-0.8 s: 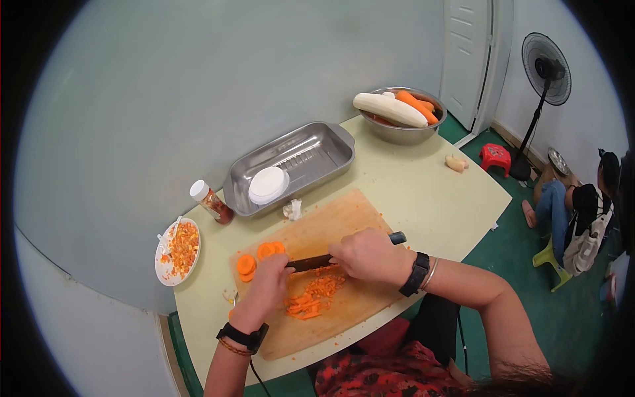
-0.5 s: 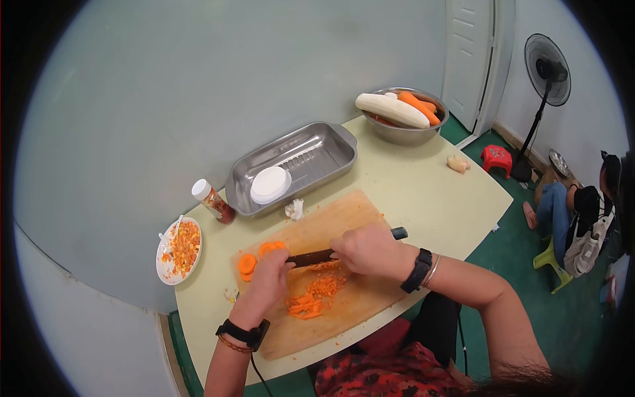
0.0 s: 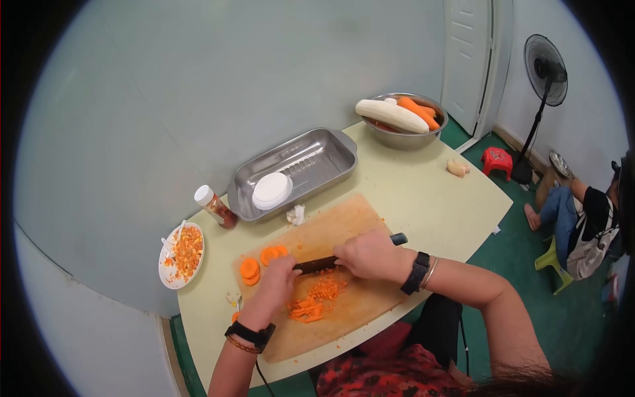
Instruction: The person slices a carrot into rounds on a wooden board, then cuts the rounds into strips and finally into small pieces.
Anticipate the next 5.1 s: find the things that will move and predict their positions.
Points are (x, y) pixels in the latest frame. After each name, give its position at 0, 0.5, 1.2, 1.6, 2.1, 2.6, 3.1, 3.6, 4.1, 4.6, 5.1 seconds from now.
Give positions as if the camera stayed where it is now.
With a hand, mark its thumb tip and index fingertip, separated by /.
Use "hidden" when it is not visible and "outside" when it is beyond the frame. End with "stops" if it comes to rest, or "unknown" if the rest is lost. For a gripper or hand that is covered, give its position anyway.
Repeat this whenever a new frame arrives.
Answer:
kitchen knife with dark blade and teal handle: (343, 259) (346, 234) (347, 262) (341, 267) (338, 266) (343, 266) (344, 274) (346, 277) (349, 273) stops
left hand: (298, 272)/(292, 268) (264, 270)/(258, 255) (293, 280)/(290, 273) (289, 283)/(286, 278) (286, 283)/(281, 278) (290, 283)/(286, 279) (293, 288)/(289, 285) (293, 292)/(291, 287) (292, 288)/(289, 283) stops
right hand: (340, 261)/(350, 256) (350, 236)/(360, 234) (351, 263)/(362, 261) (344, 270)/(348, 267) (339, 269)/(347, 264) (343, 269)/(353, 265) (348, 276)/(355, 272) (351, 278)/(354, 275) (353, 277)/(359, 273) (355, 274)/(356, 272) (347, 274)/(356, 269)

